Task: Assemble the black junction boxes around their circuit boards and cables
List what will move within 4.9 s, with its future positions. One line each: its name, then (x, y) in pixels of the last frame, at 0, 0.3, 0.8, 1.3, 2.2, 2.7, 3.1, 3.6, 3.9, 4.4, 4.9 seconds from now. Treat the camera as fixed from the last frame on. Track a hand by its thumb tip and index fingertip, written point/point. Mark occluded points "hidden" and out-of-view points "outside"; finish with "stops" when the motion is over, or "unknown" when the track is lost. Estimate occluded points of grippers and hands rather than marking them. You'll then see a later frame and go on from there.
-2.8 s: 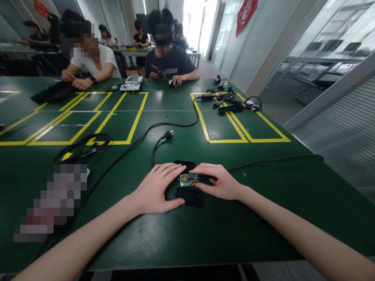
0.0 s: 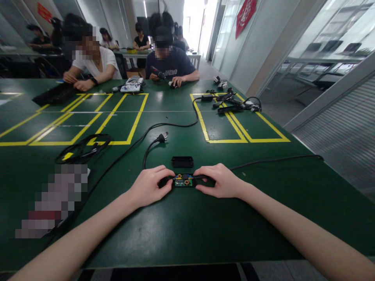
black junction box cover shell: (182, 162) (182, 162) (182, 162) (181, 159) (183, 165) (184, 165) (184, 168) (185, 164) (185, 166) (184, 172) (186, 175)
left hand: (170, 180)/(175, 179) (171, 178)/(174, 178) (170, 179)/(172, 183) (177, 184)/(176, 176) (174, 187)/(179, 172) (174, 187)/(179, 174) (175, 187)/(180, 173) (174, 187)/(180, 174) (173, 188)/(170, 175) (173, 189)/(171, 173) (176, 186)/(178, 173)
right hand: (196, 186)/(194, 179) (194, 186)/(195, 179) (193, 183)/(194, 178) (193, 178)/(188, 164) (193, 179)/(188, 175) (196, 169)/(189, 167) (193, 173)/(186, 164) (192, 174)/(184, 163) (193, 173)/(185, 165) (194, 180)/(188, 177) (192, 189)/(184, 181)

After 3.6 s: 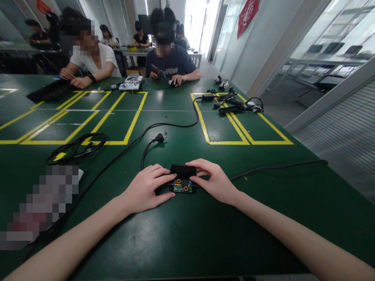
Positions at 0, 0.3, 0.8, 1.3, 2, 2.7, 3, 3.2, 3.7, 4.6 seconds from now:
black junction box cover shell: (183, 170) (183, 171) (182, 178) (184, 182) (182, 184) (184, 185) (184, 185) (184, 185) (187, 187) (183, 181)
left hand: (172, 191)/(178, 177) (171, 192)/(168, 178) (171, 193)/(169, 176) (175, 191)/(177, 176) (179, 189)/(182, 178) (182, 190)/(182, 179) (181, 189)/(181, 178) (180, 189)/(182, 180) (179, 190)/(184, 181) (179, 182)/(181, 181)
right hand: (191, 178)/(183, 166) (192, 177)/(184, 168) (193, 184)/(187, 181) (191, 194)/(182, 185) (187, 191)/(183, 180) (187, 190)/(185, 182) (188, 189)/(185, 183) (187, 190)/(183, 183) (187, 200)/(181, 183) (189, 189)/(180, 184)

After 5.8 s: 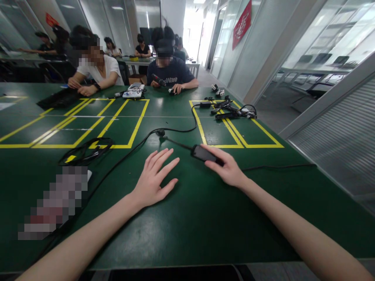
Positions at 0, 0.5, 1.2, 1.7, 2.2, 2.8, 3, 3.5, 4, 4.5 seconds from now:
green circuit board with black power cables: hidden hidden hidden (254, 143) (262, 142) (243, 147) (236, 149) (218, 153) (187, 185) (187, 185)
black junction box base shell: (205, 158) (255, 136) (256, 143) (256, 146) (257, 146) (237, 150) (230, 151) (208, 155) (188, 197) (188, 197)
black junction box cover shell: (205, 154) (257, 132) (257, 140) (259, 139) hidden hidden hidden hidden hidden (180, 163)
left hand: (175, 178)/(181, 162) (176, 185)/(180, 181) (175, 186)/(180, 182) (175, 187)/(180, 182) (175, 186)/(181, 182) (175, 187)/(181, 182) (175, 187)/(181, 182) (176, 185)/(182, 178) (181, 196)/(185, 178) (180, 195)/(183, 170)
right hand: (205, 161)/(199, 146) (252, 135)/(254, 126) (251, 143)/(255, 137) (262, 139)/(260, 140) (255, 140)/(271, 134) unknown

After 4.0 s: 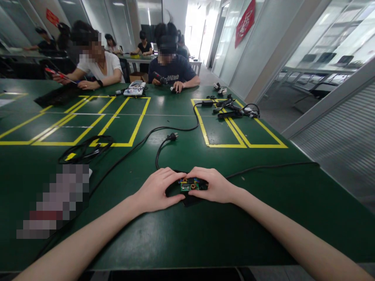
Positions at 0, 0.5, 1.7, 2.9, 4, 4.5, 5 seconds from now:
green circuit board with black power cables: (189, 185) (189, 185) (186, 180) (189, 183) (184, 179) stops
black junction box base shell: (192, 200) (192, 200) (192, 200) (192, 200) (185, 184) stops
left hand: (183, 196)/(187, 178) (182, 195)/(185, 169) (174, 181)/(181, 176) (174, 185)/(175, 183) (171, 179)/(173, 181) (174, 183)/(173, 182) (179, 190)/(179, 168)
right hand: (189, 193)/(185, 183) (188, 189)/(184, 182) (192, 185)/(183, 174) (200, 180)/(199, 181) (195, 180)/(193, 180) (196, 182)/(192, 182) (191, 170)/(188, 163)

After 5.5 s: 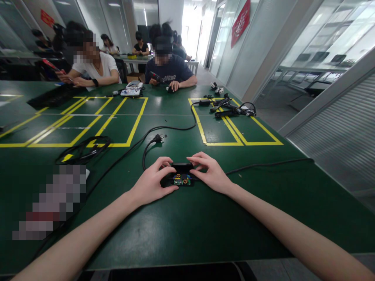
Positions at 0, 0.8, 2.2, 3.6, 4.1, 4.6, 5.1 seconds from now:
black junction box cover shell: (182, 167) (182, 169) (182, 175) (180, 178) (180, 176) (183, 178) (181, 180)
left hand: (174, 186)/(176, 174) (175, 186)/(174, 167) (178, 183)/(179, 171) (181, 182)/(178, 177) (181, 184)/(178, 175) (182, 189)/(187, 168) (179, 187)/(177, 180)
right hand: (191, 170)/(184, 162) (189, 172)/(187, 165) (187, 181)/(182, 172) (190, 183)/(185, 180) (186, 182)/(181, 173) (186, 181)/(189, 179) (183, 195)/(178, 180)

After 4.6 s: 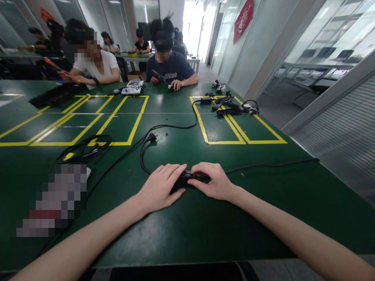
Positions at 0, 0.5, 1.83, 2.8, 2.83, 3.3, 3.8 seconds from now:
green circuit board with black power cables: hidden hidden hidden (251, 139) (250, 139) (261, 136) (256, 139)
black junction box base shell: (184, 183) (182, 185) (274, 125) (250, 142) (250, 142) (251, 140) (246, 140)
black junction box cover shell: (184, 177) (182, 179) (275, 121) (259, 136) (259, 136) hidden hidden
left hand: (183, 188)/(188, 167) (181, 186)/(178, 179) (175, 180)/(179, 169) (174, 182)/(178, 172) stops
right hand: (187, 180)/(190, 178) (184, 194)/(179, 180) (269, 126)/(277, 127) (266, 134)/(262, 136) (266, 134)/(262, 136) (254, 135)/(258, 134) (246, 140)/(250, 137)

